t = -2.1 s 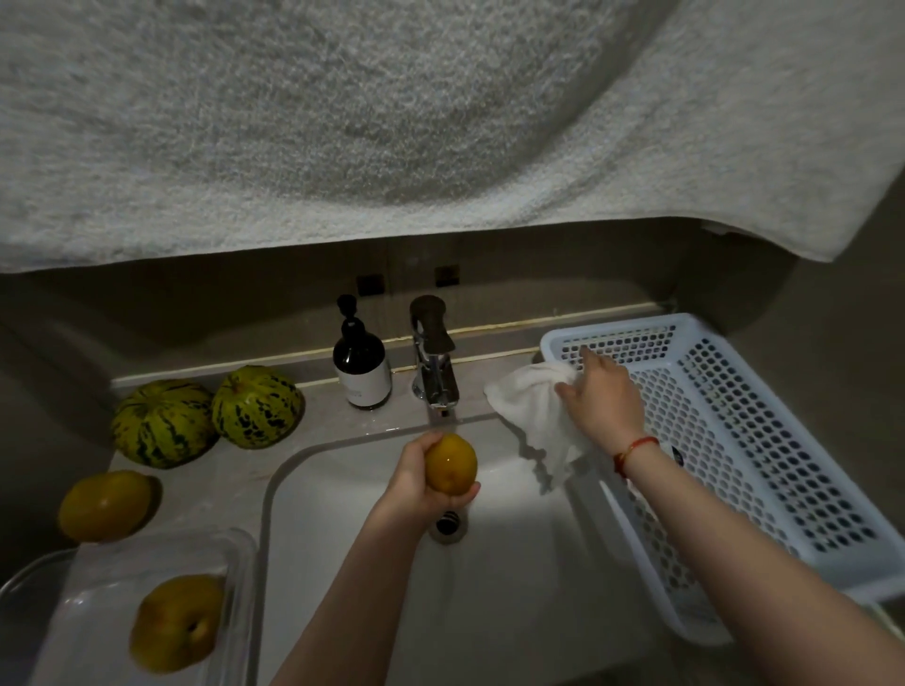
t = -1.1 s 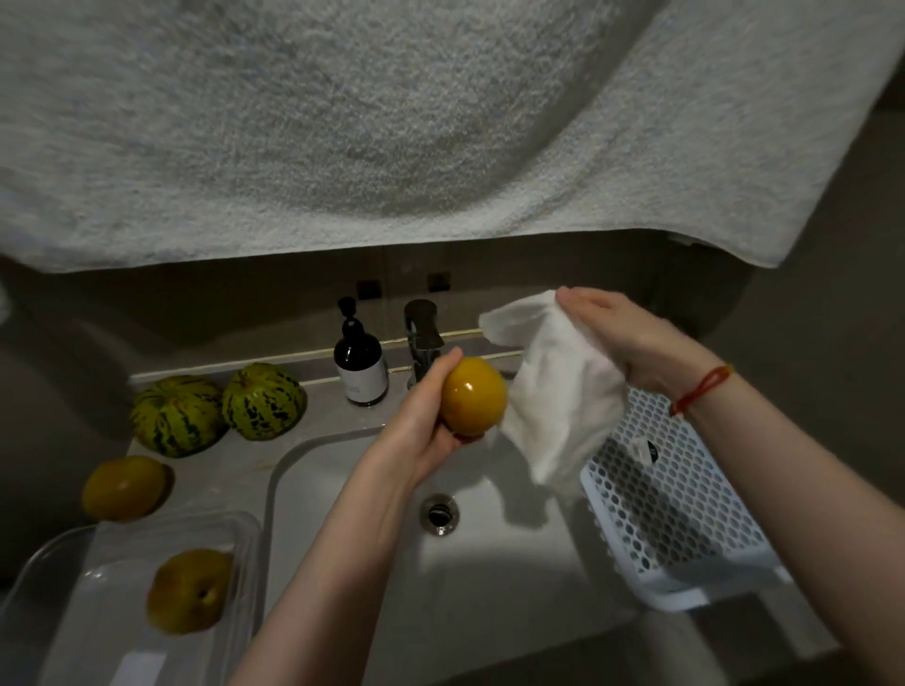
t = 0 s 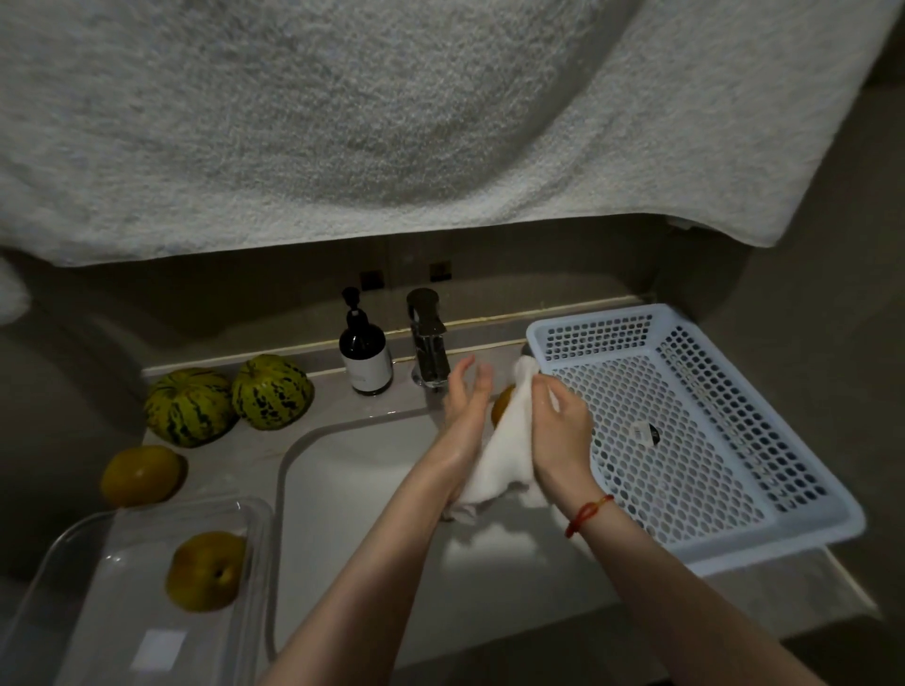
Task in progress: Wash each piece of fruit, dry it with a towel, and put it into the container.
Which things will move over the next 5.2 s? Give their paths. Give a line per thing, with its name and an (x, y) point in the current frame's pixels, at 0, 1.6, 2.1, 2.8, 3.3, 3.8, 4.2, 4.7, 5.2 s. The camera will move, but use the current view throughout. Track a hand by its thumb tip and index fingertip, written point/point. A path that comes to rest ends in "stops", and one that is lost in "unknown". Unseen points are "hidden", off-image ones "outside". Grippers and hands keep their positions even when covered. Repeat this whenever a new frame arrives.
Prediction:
round yellow-orange fruit: (506, 407) hidden (508, 416) (501, 423) (495, 428) (478, 419) (502, 375) (523, 386) (518, 401)
white drying cloth: (506, 446) (513, 427) (540, 432) (525, 439) (515, 443) (511, 429) (545, 380) (567, 373) (558, 384)
left hand: (488, 359)/(477, 350) (489, 392)/(509, 398) (492, 400)/(510, 397) (515, 397)/(535, 406) (485, 393)/(523, 407) (499, 391)/(515, 394) (522, 350)/(489, 353) (529, 362)/(505, 368) (516, 375)/(507, 374)
right hand: (530, 376)/(514, 395) (526, 391)/(518, 382) (548, 422)/(542, 411) (550, 402)/(526, 409) (523, 402)/(517, 395) (522, 415)/(514, 390) (542, 357)/(530, 346) (583, 332)/(582, 340) (589, 313)/(587, 301)

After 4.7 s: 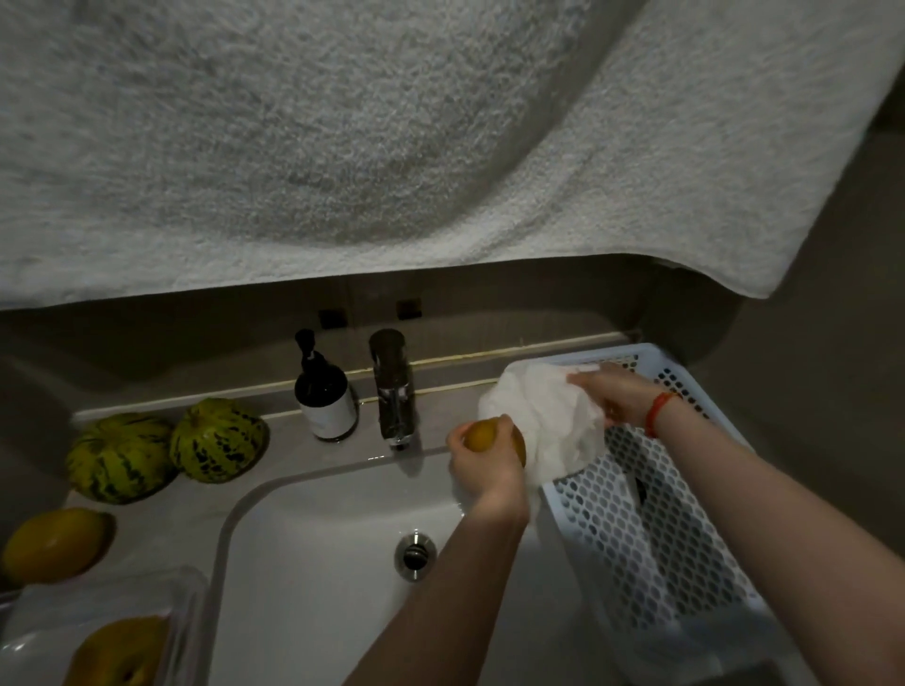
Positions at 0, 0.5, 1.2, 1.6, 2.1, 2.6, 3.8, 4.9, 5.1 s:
round yellow-orange fruit: (495, 443) (486, 465) (257, 592) outside outside outside outside hidden hidden
round yellow-orange fruit: (55, 545) (55, 545) (55, 545) (55, 545) (55, 545) (55, 545) (129, 480) (385, 483) (388, 482)
left hand: (503, 413)/(476, 419) (485, 434)/(477, 430) (269, 584)/(270, 534) outside outside outside (141, 516)/(116, 433) (365, 470)/(384, 473) (369, 467)/(387, 470)
right hand: (564, 377)/(562, 386) (569, 361)/(566, 346) (264, 593)/(270, 538) outside/(0, 684) outside outside (104, 507)/(131, 437) (392, 359)/(385, 378) (393, 356)/(387, 375)

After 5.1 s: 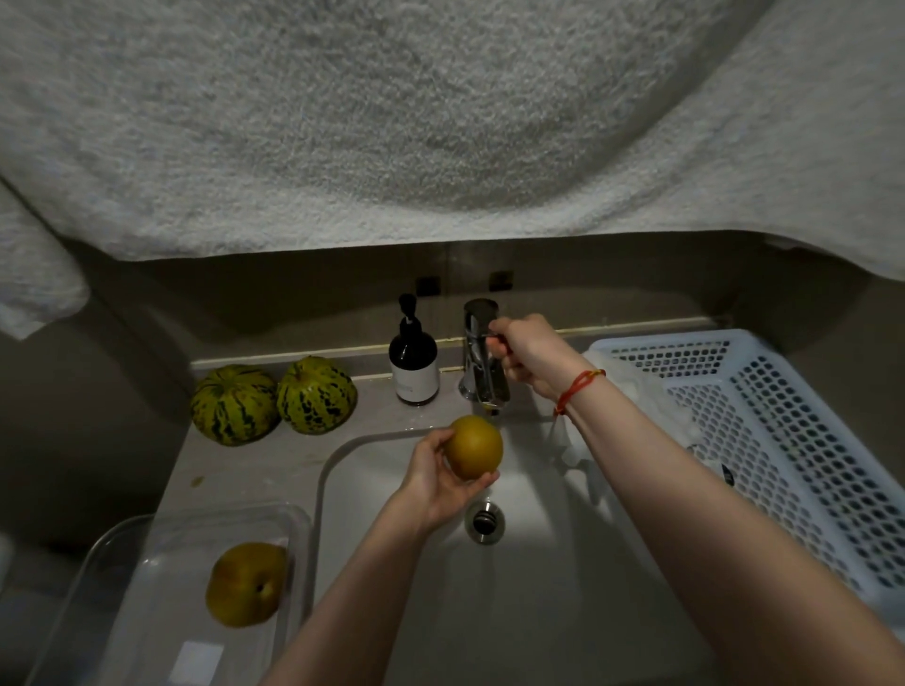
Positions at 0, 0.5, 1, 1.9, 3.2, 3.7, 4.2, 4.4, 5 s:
round yellow-orange fruit: (474, 447) (479, 446) (487, 449) (491, 447) (478, 443) (490, 448) (488, 452) (477, 461) (422, 421)
left hand: (459, 430)/(471, 435) (466, 429)/(476, 433) (476, 421)/(488, 440) (498, 414)/(497, 410) (471, 405)/(483, 409) (483, 418)/(486, 419) (482, 420)/(481, 424) (476, 429)/(475, 426) (421, 390)/(417, 384)
right hand: (492, 324)/(491, 341) (489, 322)/(490, 338) (537, 369)/(525, 389) (504, 412)/(495, 409) (482, 414)/(473, 406) (506, 404)/(499, 431) (489, 319)/(502, 350) (492, 332)/(500, 370) (435, 290)/(428, 293)

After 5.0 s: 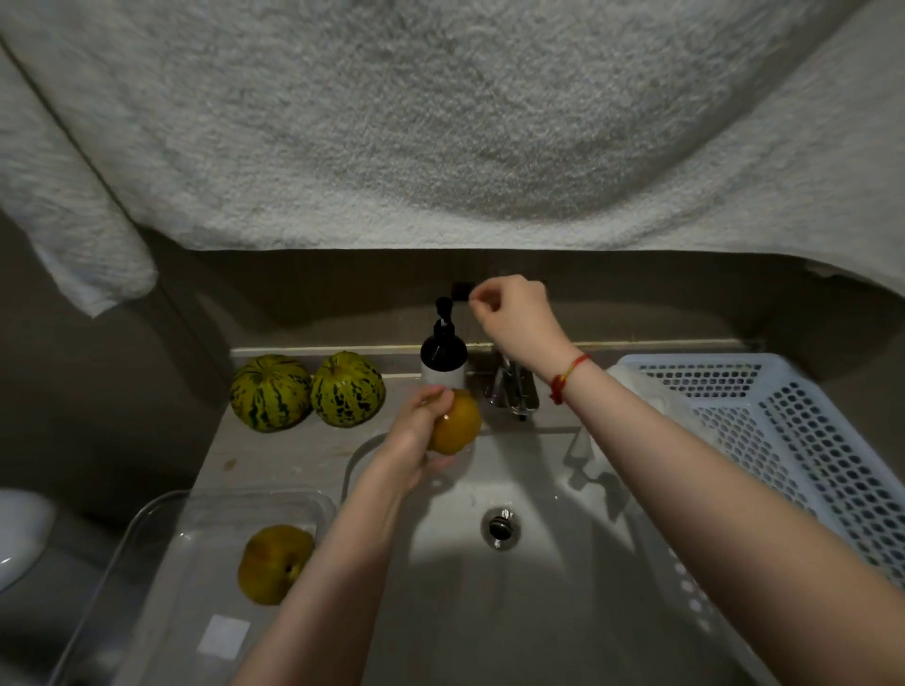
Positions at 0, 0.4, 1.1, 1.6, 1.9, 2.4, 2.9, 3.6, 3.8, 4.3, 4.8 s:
round yellow-orange fruit: (451, 421) (431, 357) (439, 354) (438, 348) (425, 359) (437, 417) (456, 439) (482, 464) (489, 466) (496, 473) (491, 474)
left hand: (452, 391)/(448, 386) (436, 341)/(419, 328) (462, 350)/(424, 324) (459, 346)/(430, 318) (449, 361)/(426, 324) (432, 386)/(440, 378) (451, 403)/(477, 407) (480, 415)/(487, 425) (500, 428)/(503, 430) (489, 431)/(500, 438) (490, 429)/(503, 443)
right hand: (474, 295)/(466, 298) (428, 298)/(449, 291) (431, 301)/(443, 307) (431, 300)/(445, 296) (425, 324)/(409, 316) (432, 366)/(412, 374) (445, 419)/(442, 402) (492, 430)/(468, 423) (483, 420)/(471, 435) (504, 442)/(483, 440) (498, 453)/(484, 432)

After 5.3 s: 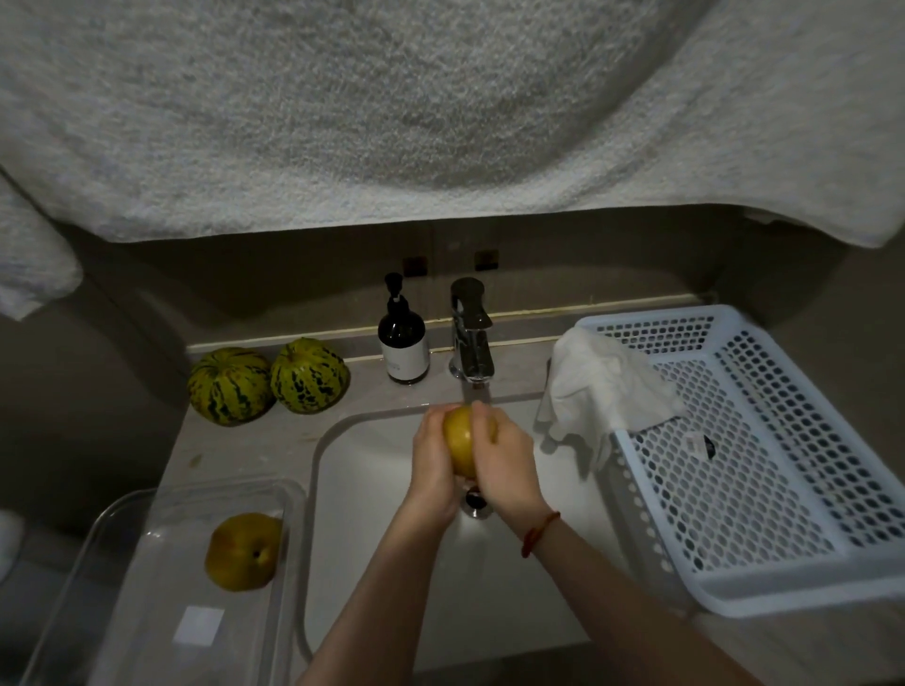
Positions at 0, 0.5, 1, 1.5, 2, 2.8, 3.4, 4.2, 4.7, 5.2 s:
white drying cloth: (602, 389) (602, 389) (608, 374) (624, 357) (607, 380) stops
round yellow-orange fruit: (464, 440) (482, 446) (507, 437) (519, 436) (518, 424) (550, 409) (452, 445) (480, 424) (461, 414) (462, 420)
left hand: (454, 404)/(468, 408) (488, 409)/(506, 423) (502, 402)/(509, 430) (519, 397)/(517, 422) (518, 379)/(520, 405) (538, 376)/(555, 373) (449, 407)/(453, 436) (473, 384)/(480, 412) (453, 392)/(472, 396) (469, 399)/(482, 403)
right hand: (473, 400)/(468, 409) (491, 408)/(479, 413) (593, 379)/(581, 360) (666, 305)/(656, 303) (621, 351)/(615, 348) (541, 371)/(539, 374) (486, 311)/(472, 344) (501, 290)/(479, 320) (459, 388)/(459, 400) (476, 398)/(466, 411)

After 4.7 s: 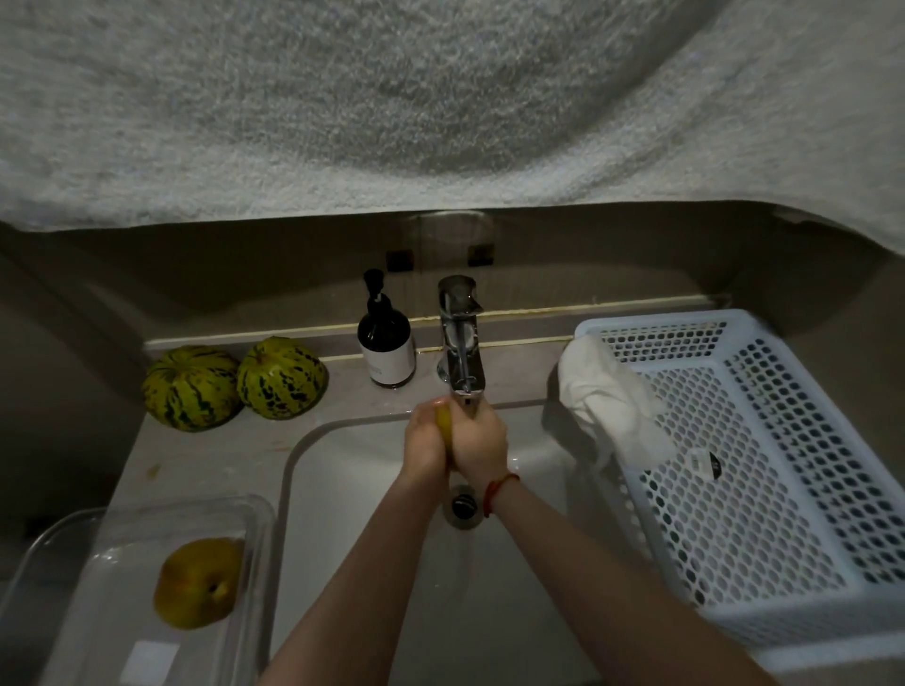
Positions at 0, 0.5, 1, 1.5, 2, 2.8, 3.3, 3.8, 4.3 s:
round yellow-orange fruit: (448, 426) (449, 432) (450, 438) (472, 440) (460, 438) (451, 436) (456, 430) (466, 433) (476, 436)
left hand: (439, 401)/(461, 406) (457, 409)/(471, 414) (454, 392)/(472, 406) (458, 404)/(475, 400) (456, 403)/(454, 402) (442, 397)/(449, 401) (453, 398)/(471, 403) (456, 401)/(465, 400) (463, 398)/(471, 414)
right hand: (446, 396)/(446, 408) (465, 406)/(453, 421) (457, 404)/(454, 392) (472, 392)/(454, 420) (461, 401)/(448, 400) (445, 399)/(447, 391) (458, 406)/(453, 404) (473, 399)/(458, 413) (512, 313)/(500, 338)

